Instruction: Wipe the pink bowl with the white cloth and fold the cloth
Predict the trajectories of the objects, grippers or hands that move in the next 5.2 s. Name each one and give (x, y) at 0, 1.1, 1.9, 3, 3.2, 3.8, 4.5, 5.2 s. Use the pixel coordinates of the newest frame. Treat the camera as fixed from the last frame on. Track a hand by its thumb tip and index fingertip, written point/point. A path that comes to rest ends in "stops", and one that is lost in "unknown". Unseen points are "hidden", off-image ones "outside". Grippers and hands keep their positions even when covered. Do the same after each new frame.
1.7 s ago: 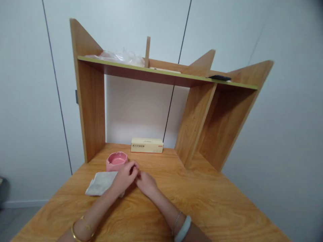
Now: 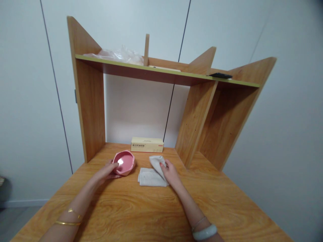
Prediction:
pink bowl: (124, 163) (143, 165) (145, 166) (146, 168) (146, 170) (146, 171) (148, 174) (145, 166)
white cloth: (154, 173) (166, 178) (168, 178) (169, 177) (170, 174) (169, 170) (164, 168) (158, 172)
left hand: (122, 164)/(119, 161) (147, 175)/(139, 167) (149, 179)/(142, 170) (149, 183)/(142, 172) (151, 180)/(143, 171) (149, 180)/(142, 172) (149, 183)/(144, 171) (147, 176)/(141, 170)
right hand: (161, 163)/(160, 166) (149, 173)/(156, 169) (150, 173)/(157, 167) (152, 174)/(159, 168) (158, 169)/(158, 165) (158, 170)/(157, 165) (157, 171)/(161, 155) (155, 169)/(163, 156)

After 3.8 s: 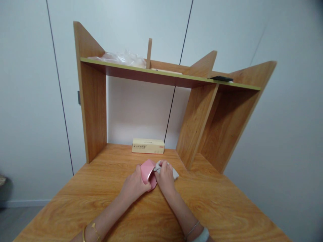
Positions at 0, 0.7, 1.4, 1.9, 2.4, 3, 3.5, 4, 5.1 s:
white cloth: (171, 171) (166, 169) (160, 173) (163, 172) (160, 169) (161, 173) (159, 171) (163, 172) (161, 176)
left hand: (150, 181)/(144, 173) (151, 184)/(146, 172) (148, 178)/(142, 171) (148, 180)/(142, 174) (151, 180)/(143, 172) (149, 177)/(141, 161) (148, 179)/(142, 169) (147, 177)/(142, 166) (148, 178)/(141, 164)
right hand: (159, 171)/(158, 167) (158, 173)/(163, 156) (156, 170)/(164, 157) (153, 173)/(163, 159) (156, 171)/(162, 155) (156, 171)/(161, 159) (157, 171)/(163, 157) (151, 177)/(162, 159) (154, 172)/(160, 159)

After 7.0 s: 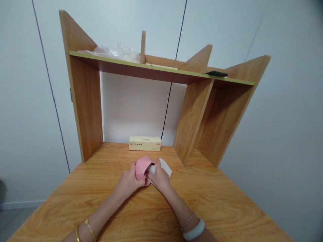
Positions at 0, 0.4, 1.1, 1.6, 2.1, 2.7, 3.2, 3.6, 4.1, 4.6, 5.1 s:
left hand: (146, 177)/(139, 165) (145, 178)/(141, 162) (143, 174)/(137, 162) (142, 178)/(139, 161) (146, 175)/(137, 157) (143, 178)/(139, 162) (142, 178)/(140, 161) (146, 176)/(138, 158) (142, 174)/(136, 162) (143, 178)/(136, 163) (142, 180)/(140, 162)
right hand: (148, 173)/(158, 157) (153, 168)/(158, 151) (149, 170)/(156, 157) (149, 170)/(155, 155) (154, 166)/(156, 155) (151, 170)/(157, 154) (151, 170)/(156, 152) (152, 167)/(155, 156) (147, 170)/(158, 157) (151, 170)/(157, 153) (152, 167)/(154, 150)

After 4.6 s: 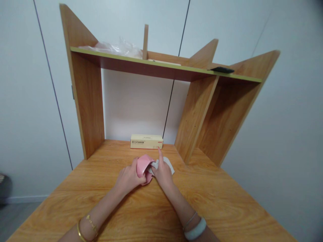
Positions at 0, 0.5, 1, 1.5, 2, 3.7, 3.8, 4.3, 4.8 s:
pink bowl: (145, 167) (146, 171) (145, 163) (146, 167) (146, 171) (144, 167) (142, 167) (133, 160) (144, 160)
white cloth: (163, 166) (162, 161) (160, 170) (162, 166) (161, 162) (160, 171) (162, 171) (151, 196) (145, 205)
right hand: (153, 168)/(159, 151) (154, 166)/(156, 148) (153, 165)/(157, 155) (150, 169)/(160, 155) (154, 166)/(157, 149) (156, 166)/(158, 154) (159, 165)/(160, 156) (152, 187)/(148, 182) unknown

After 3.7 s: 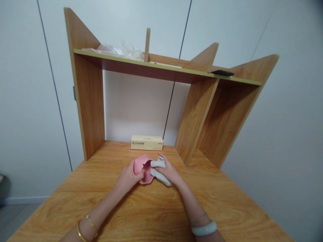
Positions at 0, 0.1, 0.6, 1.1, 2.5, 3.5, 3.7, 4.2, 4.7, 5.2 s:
pink bowl: (144, 168) (142, 169) (133, 161) (144, 161) (173, 165) stops
white cloth: (160, 172) (162, 172) (151, 198) (145, 207) (148, 207) (175, 200) (172, 196) (172, 201) (172, 201) (177, 201)
left hand: (143, 170)/(140, 162) (140, 167)/(137, 163) (128, 158)/(129, 164) (140, 163)/(139, 163) (136, 183)/(145, 184) (144, 197)/(152, 193) (146, 186)/(143, 192) (146, 187)/(148, 182) (145, 191)/(145, 190) (155, 194)/(162, 194)
right hand: (156, 167)/(158, 155) (159, 167)/(161, 158) (152, 189)/(148, 183) unknown

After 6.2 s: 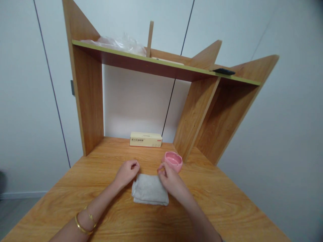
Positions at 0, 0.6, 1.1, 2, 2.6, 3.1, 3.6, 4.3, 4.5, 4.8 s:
white cloth: (150, 190) (182, 181) (184, 181) stops
left hand: (137, 168)/(137, 174) (139, 173)/(140, 178) (137, 169)/(139, 173) (136, 166)/(138, 168) stops
right hand: (159, 173)/(159, 172) (193, 181)/(195, 175) (139, 166)/(140, 170) (145, 166)/(144, 169) (145, 166)/(144, 169) (145, 166)/(144, 169) (145, 166)/(144, 169) (145, 166)/(144, 169) (145, 166)/(144, 170) (147, 163)/(146, 165)

